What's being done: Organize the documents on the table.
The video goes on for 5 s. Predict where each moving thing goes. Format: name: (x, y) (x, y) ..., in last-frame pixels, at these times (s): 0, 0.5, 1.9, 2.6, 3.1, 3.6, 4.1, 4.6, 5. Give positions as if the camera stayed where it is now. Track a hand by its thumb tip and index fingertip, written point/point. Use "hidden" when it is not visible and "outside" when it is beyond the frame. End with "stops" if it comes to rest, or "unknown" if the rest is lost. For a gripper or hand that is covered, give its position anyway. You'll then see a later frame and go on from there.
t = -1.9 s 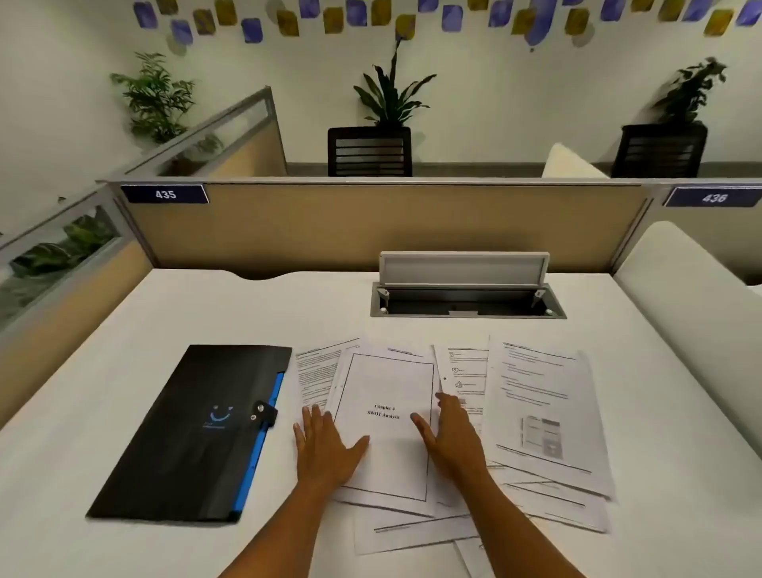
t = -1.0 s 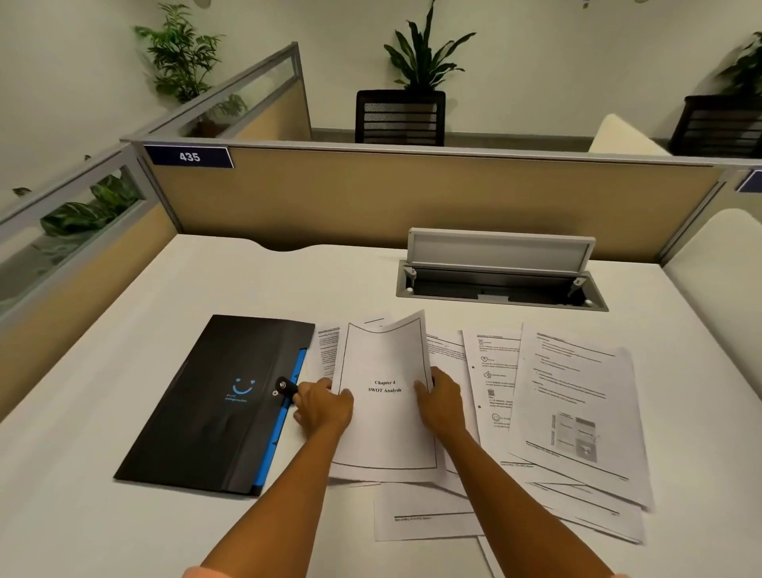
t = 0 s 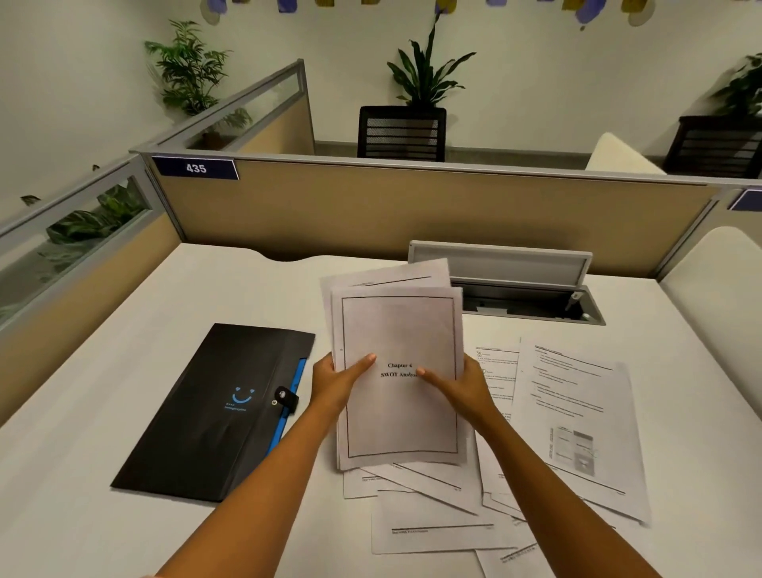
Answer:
paper stack with chapter title page: (398, 373) (407, 368) (406, 370) (386, 379) (378, 383) (389, 394) (430, 401) (434, 355) (437, 384)
sheets with shaded square diagram: (576, 423) (576, 423) (572, 416) (522, 404) (510, 411) (512, 383) (450, 385) (433, 354) (436, 383)
left hand: (373, 353)/(357, 350) (380, 337)/(371, 323) (389, 369)/(366, 361) (372, 378)/(346, 374) (361, 381)/(339, 377) (371, 390)/(354, 381) (375, 364)/(389, 371) (408, 359)/(397, 353) (411, 362)/(401, 340)
right hand: (419, 370)/(435, 350) (430, 346)/(444, 327) (578, 435)/(646, 439) (561, 411)/(574, 418) (539, 414)/(569, 407) (550, 392)/(546, 393) (487, 379)/(489, 374) (460, 360)/(469, 345) (462, 364)/(478, 344)

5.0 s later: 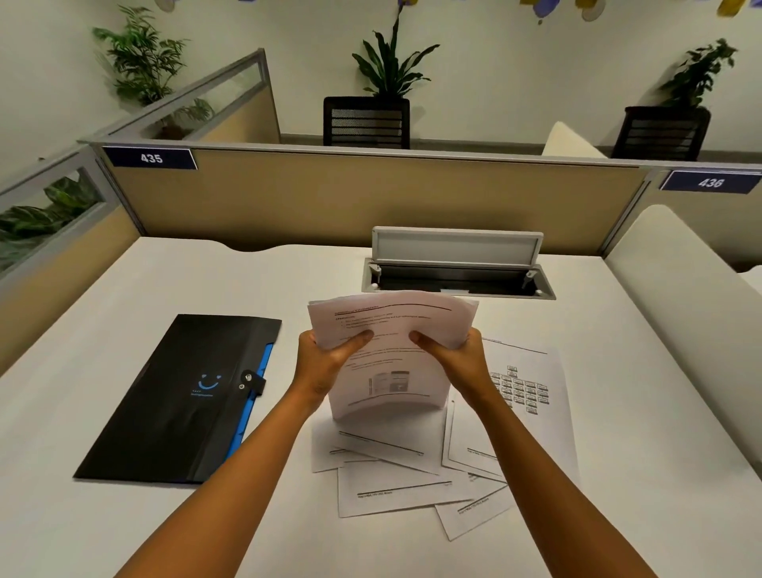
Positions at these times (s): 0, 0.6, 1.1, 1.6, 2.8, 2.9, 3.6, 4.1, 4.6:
paper stack with chapter title page: (392, 353) (380, 335) (358, 322) (340, 313) (270, 312) (268, 314) (256, 327) (234, 321) (345, 365)
sheets with shaded square diagram: (392, 353) (380, 335) (358, 322) (340, 313) (270, 312) (268, 314) (256, 327) (234, 321) (295, 354)
sheets with organization chart: (520, 405) (520, 405) (508, 405) (508, 397) (385, 400) (384, 400) (378, 397) (397, 387) (379, 363)
left hand: (367, 333)/(357, 313) (367, 342)/(349, 330) (349, 332)/(328, 327) (335, 327)/(314, 321) (268, 327)/(240, 334) (265, 328)/(237, 333) (253, 338)/(223, 342) (234, 337)/(214, 342) (297, 342)/(292, 333)
right hand: (414, 333)/(428, 314) (471, 385)/(496, 366) (505, 416)/(567, 410) (546, 395)/(553, 397) (404, 402)/(447, 392) (403, 404)/(445, 390) (404, 405)/(435, 384) (444, 389)/(452, 378) (429, 356)/(430, 351)

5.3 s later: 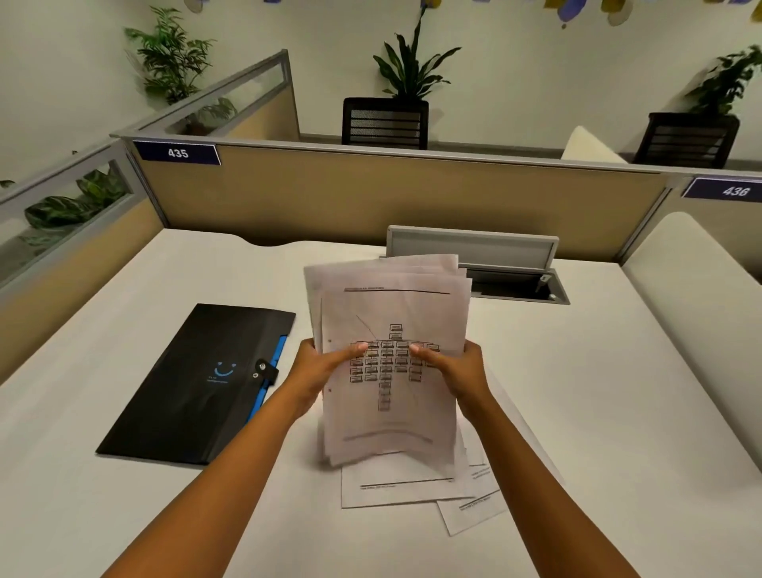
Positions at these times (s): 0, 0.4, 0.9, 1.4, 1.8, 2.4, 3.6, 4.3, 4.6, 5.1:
paper stack with chapter title page: (391, 367) (390, 357) (389, 354) (386, 354) (325, 320) (285, 309) (271, 312) (374, 371) (379, 363) (378, 350)
sheets with organization chart: (391, 369) (390, 357) (389, 354) (386, 354) (325, 320) (285, 309) (271, 312) (311, 372) hidden hidden
sheets with bulleted text: (330, 447) (330, 447) (330, 447) (330, 447) (330, 447) (371, 389) (408, 394) (386, 368) (379, 363) (378, 350)
left hand: (370, 344)/(351, 332) (365, 321)/(355, 307) (364, 320)/(351, 307) (364, 355)/(350, 339) (316, 333)/(294, 340) (279, 328)/(251, 339) (267, 331)/(256, 331) (318, 337)/(327, 343) (351, 350)/(342, 342) (351, 341)/(339, 329)
right hand: (412, 348)/(421, 337) (417, 331)/(429, 311) (411, 348)/(423, 324) (405, 372)/(414, 351) (402, 398)/(429, 377) (379, 399)/(421, 372) (449, 392)/(454, 389) (429, 360)/(428, 355) (409, 358)/(427, 343) (399, 352)/(413, 332)

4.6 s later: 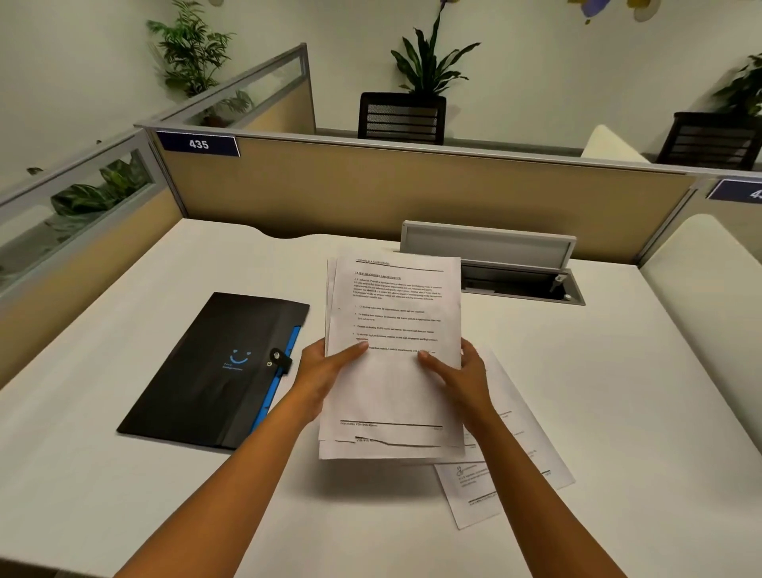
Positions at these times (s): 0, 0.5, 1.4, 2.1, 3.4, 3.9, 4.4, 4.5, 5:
paper stack with chapter title page: (393, 355) (392, 342) (359, 319) (357, 315) (406, 361) (406, 363) (411, 336) (408, 355) (409, 351)
sheets with bulleted text: (393, 355) (387, 354) (360, 317) (363, 321) (367, 368) hidden hidden hidden hidden
sheets with table and paragraphs: (464, 450) (464, 450) (422, 400) (470, 409) (433, 346) (407, 359) (412, 336) (409, 356) (410, 351)
left hand: (365, 342)/(356, 334) (366, 333)/(355, 320) (342, 325)/(327, 316) (344, 321)/(326, 314) (361, 335)/(360, 329) (378, 337)/(367, 333) (382, 324)/(374, 309) (381, 324)/(375, 308) (387, 315)/(376, 304)
right hand: (423, 352)/(440, 337) (414, 345)/(428, 325) (421, 397)/(467, 375) (495, 391)/(508, 393) (468, 349)/(463, 347) (435, 350)/(450, 335) (437, 334)/(448, 316) (438, 335)/(449, 315) (439, 336)/(443, 319)

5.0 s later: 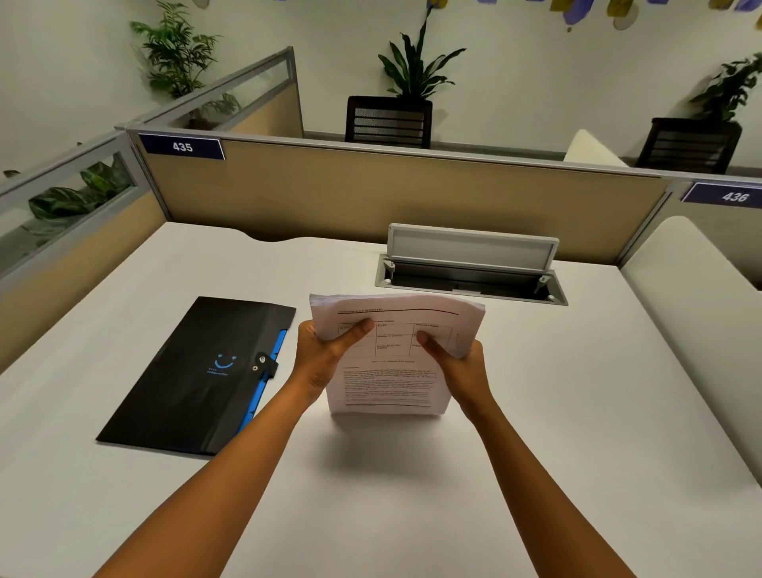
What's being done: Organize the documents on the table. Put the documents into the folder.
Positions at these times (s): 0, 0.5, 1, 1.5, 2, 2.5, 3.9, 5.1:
black and blue document folder: (206, 373) (206, 373) (206, 373) (206, 373) (206, 373) (206, 373) (203, 371) (315, 395)
paper stack with chapter title page: (393, 353) (390, 353) (389, 356) (390, 354) (391, 352) (388, 360) (379, 352) (446, 370)
sheets with table and paragraphs: (393, 353) (390, 353) (389, 356) (390, 354) (391, 352) (388, 360) (379, 352) (446, 370)
left hand: (370, 317)/(360, 306) (372, 319)/(361, 308) (375, 339)/(360, 321) (375, 350)/(359, 326) (373, 356)/(357, 334) (372, 377)/(357, 353) (260, 389)/(196, 368) (366, 397)/(343, 408)
right hand: (423, 337)/(427, 321) (411, 348)/(421, 328) (407, 360)/(414, 337) (407, 368)/(417, 342) (406, 368)/(418, 340) (405, 380)/(413, 353) (406, 366)/(404, 363) (465, 393)/(459, 388)

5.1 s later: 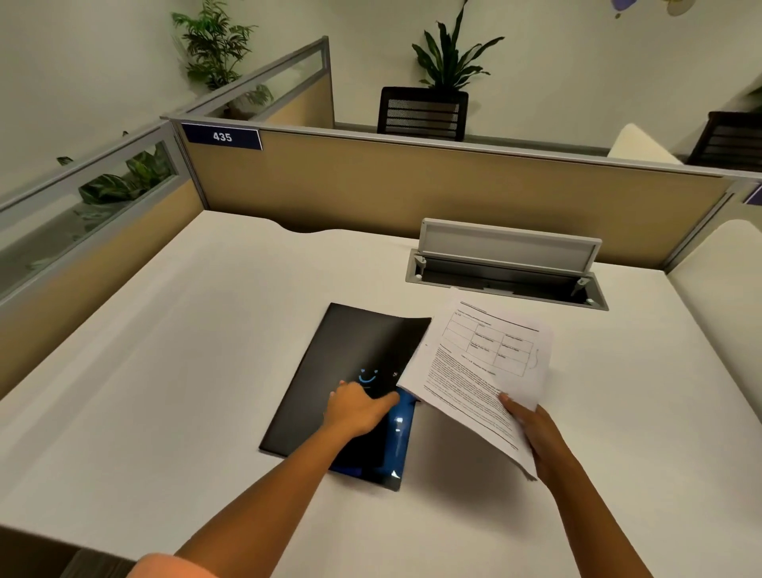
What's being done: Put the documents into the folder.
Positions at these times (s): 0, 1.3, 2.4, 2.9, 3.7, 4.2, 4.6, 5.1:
paper stack with chapter title page: (480, 372) (434, 386) (386, 447) hidden hidden hidden hidden hidden
sheets with table and paragraphs: (480, 372) (434, 386) hidden hidden hidden hidden hidden hidden
left hand: (397, 394)/(372, 403) (384, 385)/(365, 406) (392, 389)/(389, 395) (416, 408)/(402, 417) (404, 419)/(392, 424) (403, 421)/(397, 418) (406, 414)/(394, 416) (401, 417)/(391, 423)
right hand: (500, 396)/(493, 391) (451, 390)/(454, 384) (387, 385)/(386, 385) (432, 396)/(431, 385) (412, 388)/(416, 387) (409, 388)/(427, 386) stops

